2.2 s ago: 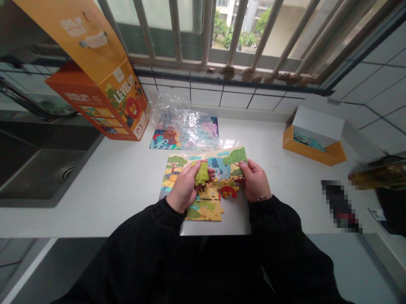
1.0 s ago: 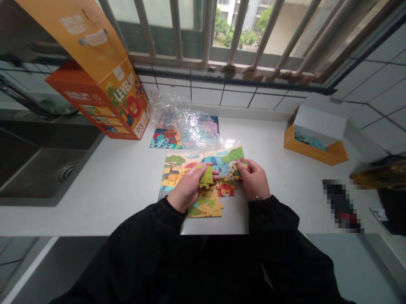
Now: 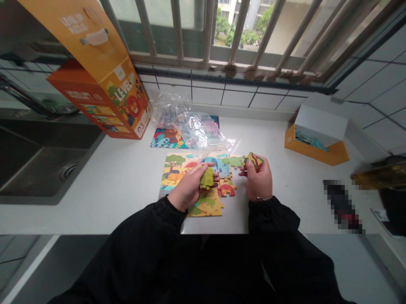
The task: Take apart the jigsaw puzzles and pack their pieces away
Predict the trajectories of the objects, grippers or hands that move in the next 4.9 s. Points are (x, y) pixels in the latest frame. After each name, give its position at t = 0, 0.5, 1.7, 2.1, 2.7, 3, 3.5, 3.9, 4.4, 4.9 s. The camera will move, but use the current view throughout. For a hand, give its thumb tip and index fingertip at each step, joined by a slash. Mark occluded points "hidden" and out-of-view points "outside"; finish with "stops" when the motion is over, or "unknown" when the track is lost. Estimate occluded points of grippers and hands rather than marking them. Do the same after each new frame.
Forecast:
stack of green-backed puzzle pieces: (207, 178) (205, 176) (202, 174) (202, 174) (196, 169) (199, 171) (203, 174) (202, 174) (198, 168) (199, 166)
left hand: (209, 164)/(213, 165) (215, 170)/(214, 165) (207, 165)/(208, 161) (208, 165)/(200, 152) (200, 161)/(197, 154) (205, 162)/(203, 157) (206, 163)/(208, 163) (199, 158)/(207, 160) (195, 157)/(195, 155) (196, 156)/(193, 154)
right hand: (246, 160)/(249, 158) (209, 189)/(203, 181) (232, 166)/(234, 158) (220, 159)/(223, 157) (223, 154)/(225, 153) (219, 157)/(223, 155) (227, 154)/(232, 149) (206, 182)/(206, 178) (209, 173)/(207, 171) (215, 172)/(209, 167)

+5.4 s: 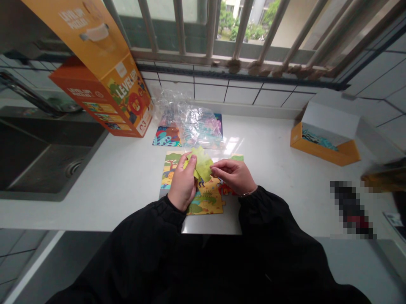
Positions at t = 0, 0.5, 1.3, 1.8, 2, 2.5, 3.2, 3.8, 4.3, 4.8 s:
stack of green-backed puzzle pieces: (201, 165) (202, 164) (207, 167) (201, 168) (201, 171) (200, 175) (204, 173) (190, 170) (193, 171) (200, 171)
left hand: (198, 155)/(195, 154) (198, 153)/(198, 154) (205, 158)/(206, 160) (210, 162)/(209, 158) (206, 160)/(204, 156) (205, 161)/(201, 161) (202, 156)/(208, 156) (195, 158)/(190, 156) (193, 155)/(192, 156) (206, 160)/(202, 156)
right hand: (211, 171)/(211, 170) (212, 173)/(220, 168) (214, 163)/(217, 159) (209, 172)/(213, 165) (220, 161)/(222, 163) (232, 163)/(239, 158) (205, 176)/(205, 176) (213, 168)/(215, 163) (230, 158)/(234, 153) (216, 176)/(213, 174)

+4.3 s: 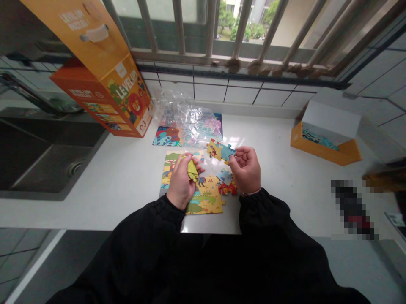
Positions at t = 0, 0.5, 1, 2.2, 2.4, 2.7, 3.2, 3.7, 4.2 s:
stack of green-backed puzzle pieces: (192, 171) (199, 171) (195, 170) (195, 172) (199, 175) (201, 174) (205, 174) (201, 174) (205, 177)
red lion puzzle piece: (227, 188) (227, 188) (227, 188) (227, 188) (227, 188) (227, 188) (227, 188) (228, 183) (233, 171)
left hand: (192, 154)/(191, 156) (205, 160)/(202, 155) (194, 154)/(197, 156) (194, 152)/(196, 157) (203, 158)/(197, 159) (203, 158)/(202, 159) (207, 158)/(212, 157) (206, 159)/(203, 160) (209, 159)/(211, 164)
right hand: (229, 157)/(233, 152) (215, 176)/(212, 174) (217, 168)/(215, 165) (221, 180)/(227, 171) (222, 181)/(228, 172) (223, 169)/(229, 169) (211, 181)/(210, 183) (225, 187)/(230, 178) (231, 173)/(232, 166)

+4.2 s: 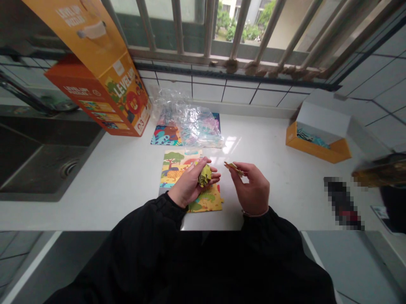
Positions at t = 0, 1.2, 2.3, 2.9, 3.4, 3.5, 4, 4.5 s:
stack of green-backed puzzle pieces: (205, 176) (191, 166) (205, 175) (204, 176) (208, 178) (206, 176) (206, 179) (204, 173)
yellow puzzle section: (208, 199) (210, 198) (220, 171) (221, 175) (227, 171) (230, 170) (217, 178) hidden
left hand: (209, 157)/(211, 162) (199, 156)/(191, 154) (208, 157)/(212, 165) (211, 161)/(212, 162) (214, 163)/(217, 167) (211, 160)/(213, 165) (211, 163)/(214, 169) (202, 154)/(212, 161)
right hand: (230, 171)/(231, 165) (214, 178)/(217, 176) (218, 171)/(219, 163) (213, 173)/(213, 172) (227, 159)/(229, 165) (234, 157)/(234, 163) (210, 179)/(213, 173) (208, 176)/(205, 167)

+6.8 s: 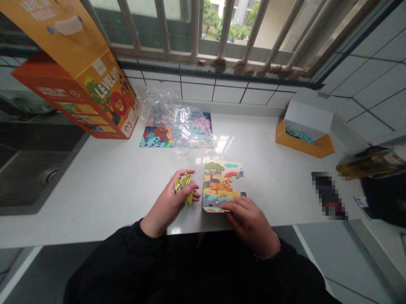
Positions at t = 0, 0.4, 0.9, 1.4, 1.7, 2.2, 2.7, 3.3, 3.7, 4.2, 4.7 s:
stack of green-backed puzzle pieces: (183, 186) (186, 187) (187, 189) (190, 191) (190, 191) (189, 191) (185, 189) (184, 189) (190, 186) (190, 185) (196, 186)
savanna animal jigsaw puzzle: (221, 185) (225, 177) (222, 185) (223, 191) (224, 188) (228, 185) (231, 169) (221, 171) stops
left hand: (194, 184)/(192, 173) (198, 187)/(197, 175) (198, 188)/(198, 177) (200, 189)/(201, 180) (200, 190)/(200, 180) (197, 187)/(198, 179) (192, 181)/(193, 175) (192, 181)/(193, 175) (186, 171)/(194, 170) (196, 182)/(194, 171) (198, 182)/(201, 168)
right hand: (227, 212)/(220, 208) (222, 198)/(219, 190) (224, 214)/(213, 209) (221, 219)/(216, 219) (223, 211)/(224, 210) (240, 197)/(243, 197) (267, 156)/(260, 158) (257, 149)/(262, 152) (225, 167)/(228, 165) (212, 173)/(215, 175) (203, 180)/(193, 184)

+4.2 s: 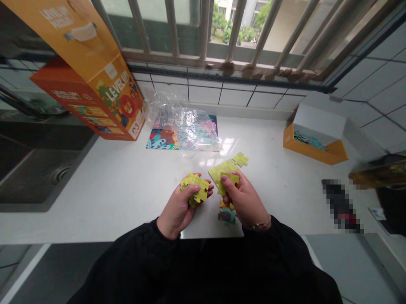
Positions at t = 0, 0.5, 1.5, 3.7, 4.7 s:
stack of green-backed puzzle pieces: (195, 189) (201, 191) (256, 180) hidden (159, 172)
clear plastic zip bag: (199, 133) (199, 133) (179, 176) (184, 186) (170, 186)
yellow and navy puzzle piece: (245, 205) (245, 205) (245, 205) (245, 205) (256, 216)
left hand: (202, 186)/(199, 175) (204, 188)/(207, 172) (158, 160)/(166, 156) (203, 202)/(206, 184) (213, 226)/(225, 209)
right hand: (217, 178)/(221, 180) (209, 186)/(198, 188) (267, 175)/(246, 170) unknown

